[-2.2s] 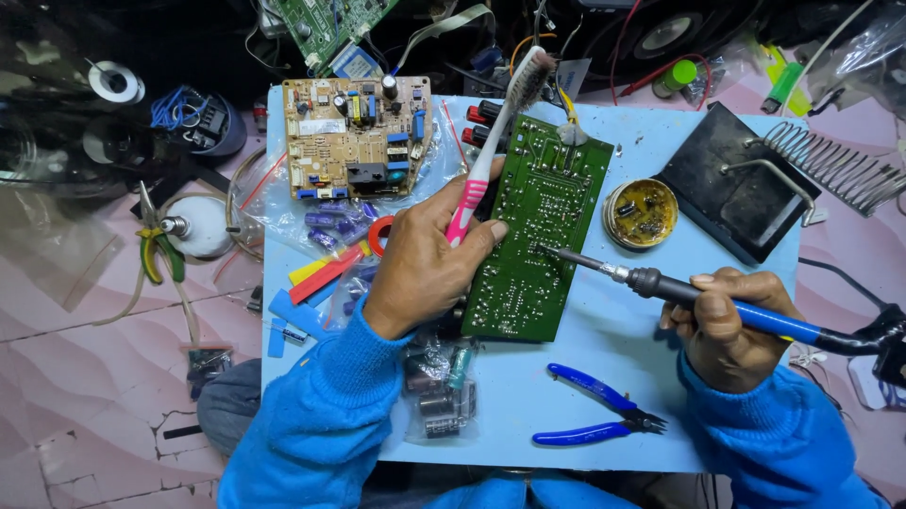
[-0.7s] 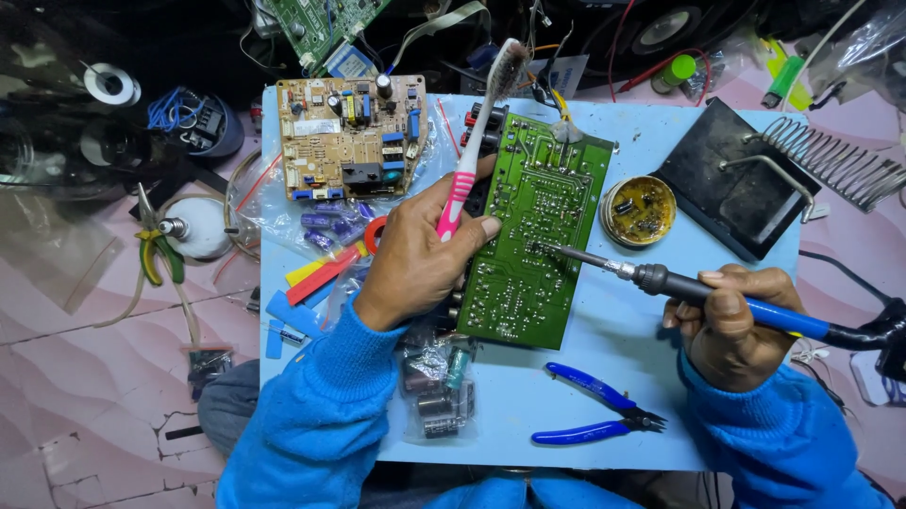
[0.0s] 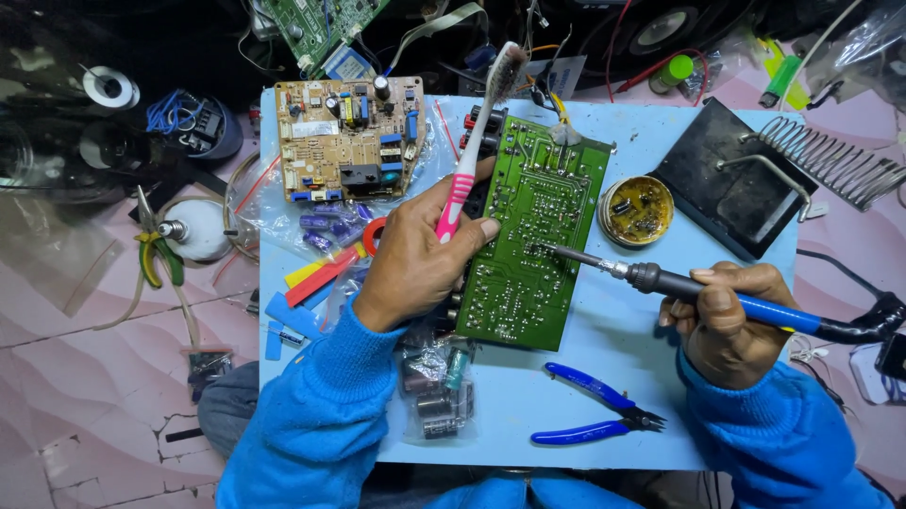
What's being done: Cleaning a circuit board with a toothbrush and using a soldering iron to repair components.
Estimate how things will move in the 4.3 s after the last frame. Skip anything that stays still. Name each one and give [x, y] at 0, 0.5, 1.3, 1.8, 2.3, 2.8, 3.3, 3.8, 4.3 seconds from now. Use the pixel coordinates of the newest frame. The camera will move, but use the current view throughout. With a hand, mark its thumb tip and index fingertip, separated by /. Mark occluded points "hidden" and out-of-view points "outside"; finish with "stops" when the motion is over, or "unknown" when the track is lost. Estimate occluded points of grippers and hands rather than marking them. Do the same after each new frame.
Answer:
blue soldering iron: [702, 291] [703, 291] [724, 289] [781, 270] [770, 271] [768, 267] [771, 267] [773, 265] [762, 282]
right hand: [716, 297]/[712, 278] [718, 295]/[716, 278] [747, 281]/[734, 274] [802, 261]/[816, 275] [777, 258]/[792, 263] [777, 254]/[788, 265] [777, 254]/[790, 263] [783, 255]/[795, 261] [794, 270]/[778, 272]

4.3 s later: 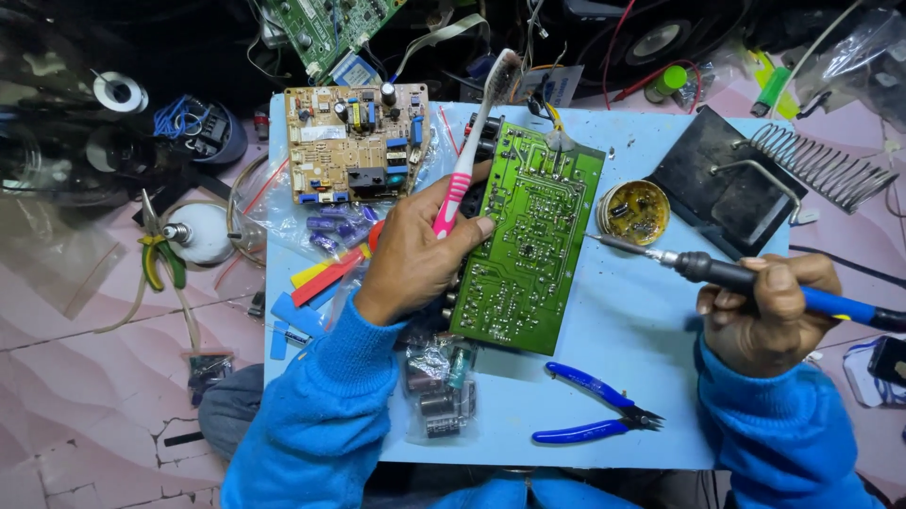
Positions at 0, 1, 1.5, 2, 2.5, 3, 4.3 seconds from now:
green circuit board: [527, 238] [533, 239] [535, 235] [534, 236] [531, 237] [530, 225] [527, 212]
pink and white toothbrush: [469, 147] [484, 152] [496, 155] [495, 156] [490, 153] [458, 137] [440, 135]
blue soldering iron: [750, 281] [699, 291] [696, 291] [694, 289] [690, 290] [711, 317] [652, 341]
left hand: [489, 228]/[488, 167] [492, 233]/[499, 166] [494, 233]/[504, 170] [493, 233]/[503, 173] [492, 231]/[500, 171] [489, 218]/[473, 156] [488, 212]/[466, 152]
right hand: [780, 270]/[765, 271] [724, 284]/[710, 278] [719, 280]/[707, 279] [718, 279]/[707, 278] [706, 286]/[699, 276] [729, 334]/[733, 303] [632, 351]/[657, 328]

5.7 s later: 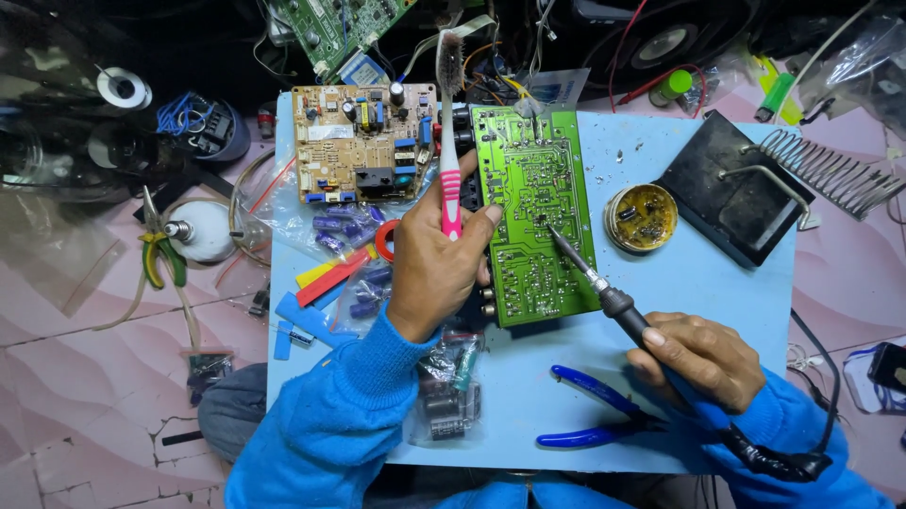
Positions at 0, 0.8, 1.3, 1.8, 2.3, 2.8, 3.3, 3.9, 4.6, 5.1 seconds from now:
pink and white toothbrush: [449, 136] [448, 136] [447, 137] [445, 135] [450, 137] [449, 137] [448, 138] [479, 169] [472, 295] [501, 323]
blue soldering iron: [654, 346] [653, 347] [653, 348] [657, 352] [653, 344] [654, 349] [664, 354] [687, 330] [710, 314] [708, 315]
left hand: [496, 214]/[472, 154] [496, 215]/[472, 155] [495, 215]/[472, 155] [493, 212]/[470, 152] [496, 215]/[475, 153] [494, 217]/[474, 153] [493, 215]/[472, 151] [479, 212]/[457, 168] [444, 322]/[456, 282] [478, 342]/[491, 306]
right hand: [634, 360]/[652, 336] [631, 362]/[652, 337] [631, 362]/[653, 336] [636, 364]/[661, 340] [632, 359]/[655, 333] [632, 361]/[654, 337] [644, 363]/[672, 343] [665, 344]/[697, 318] [691, 318]/[721, 301] [690, 326]/[723, 305]

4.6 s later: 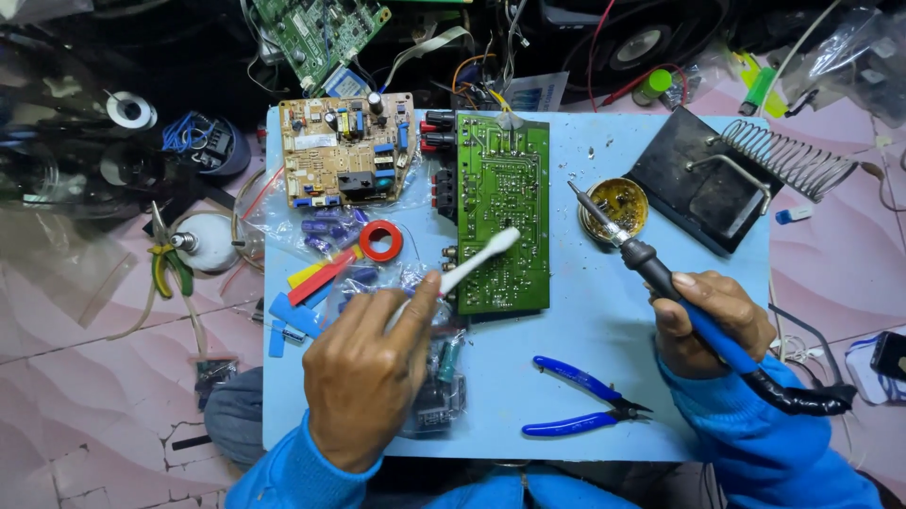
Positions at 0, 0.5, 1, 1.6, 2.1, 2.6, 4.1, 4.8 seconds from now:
green circuit board: [504, 213] [504, 213] [511, 216] [506, 208] [512, 220] [517, 225] stops
pink and white toothbrush: [447, 283] [476, 308] [452, 160] [472, 171] [458, 162] [482, 175] stops
blue soldering iron: [677, 294] [674, 295] [677, 295] [686, 289] [686, 281] [674, 275] [675, 273] [682, 271]
left hand: [422, 309]/[431, 270] [455, 327]/[465, 292] [475, 208]/[440, 208] [476, 231]/[443, 152] [472, 230]/[470, 166] [477, 238]/[478, 176] stops
right hand: [659, 300]/[686, 282] [657, 306]/[688, 285] [665, 307]/[692, 286] [700, 287]/[702, 267] [707, 274]/[697, 269] [693, 265]/[682, 266] [696, 258]/[685, 265] [703, 258]/[689, 263]

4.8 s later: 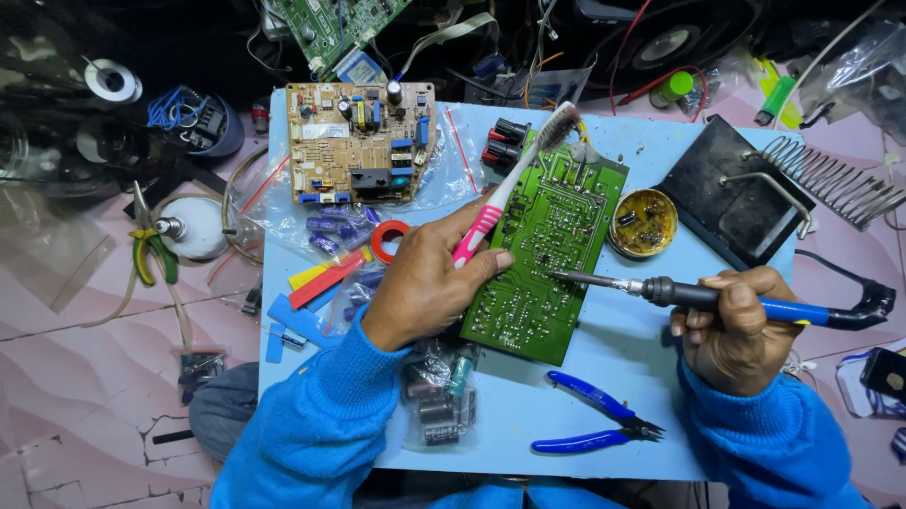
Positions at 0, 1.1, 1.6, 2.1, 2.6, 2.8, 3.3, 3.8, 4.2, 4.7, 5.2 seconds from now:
pink and white toothbrush: [505, 187] [545, 255] [520, 229] [504, 197] [486, 177] [494, 189] [470, 172] [472, 172] [475, 174] [476, 174] [465, 171]
blue soldering iron: [712, 298] [770, 278] [782, 280] [717, 297] [712, 293] [716, 292] [752, 301] [730, 309] [718, 308] [731, 326] [677, 392]
left hand: [500, 257]/[503, 193] [525, 272]/[528, 227] [496, 255]/[496, 208] [504, 245]/[464, 235] [497, 242]/[474, 253] [506, 259]/[484, 257] [489, 251]/[474, 254] [490, 251]/[475, 254] [492, 252]/[475, 255] [494, 251]/[479, 254] [497, 244]/[481, 247]
right hand: [737, 287]/[720, 290] [810, 265]/[788, 275] [824, 269]/[807, 282] [747, 283]/[731, 288] [744, 281]/[726, 286] [750, 281]/[731, 283] [796, 291]/[763, 294] [760, 299]/[740, 298] [746, 295]/[725, 297] [762, 312]/[745, 307] [667, 400]/[693, 387]

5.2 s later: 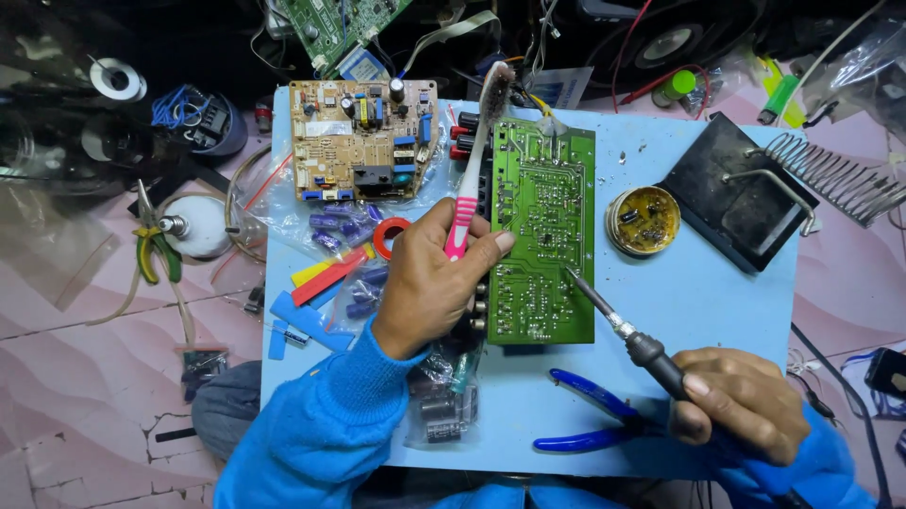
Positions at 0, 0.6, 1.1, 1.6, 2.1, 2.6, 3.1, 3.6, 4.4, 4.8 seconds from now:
pink and white toothbrush: [473, 167] [477, 171] [478, 171] [478, 171] [478, 172] [514, 197] [535, 235] [479, 173] [498, 185] [476, 169]
blue soldering iron: [685, 392] [673, 387] [673, 388] [674, 390] [686, 390] [766, 309] [789, 276] [760, 293] [725, 286] [735, 289]
left hand: [504, 241]/[488, 243] [506, 243]/[490, 246] [505, 243]/[490, 248] [505, 243]/[489, 248] [506, 244]/[490, 249] [512, 246]/[476, 244] [519, 253]/[502, 227] [489, 220]/[449, 227] [500, 252]/[476, 173] [495, 246]/[479, 170]
right hand: [675, 400]/[702, 386] [659, 401]/[680, 379] [658, 400]/[676, 376] [662, 403]/[681, 377] [675, 401]/[700, 380] [800, 303]/[783, 302] [835, 259]/[807, 276] [800, 274]/[778, 290] [760, 264]/[731, 275] [772, 269]/[743, 279]

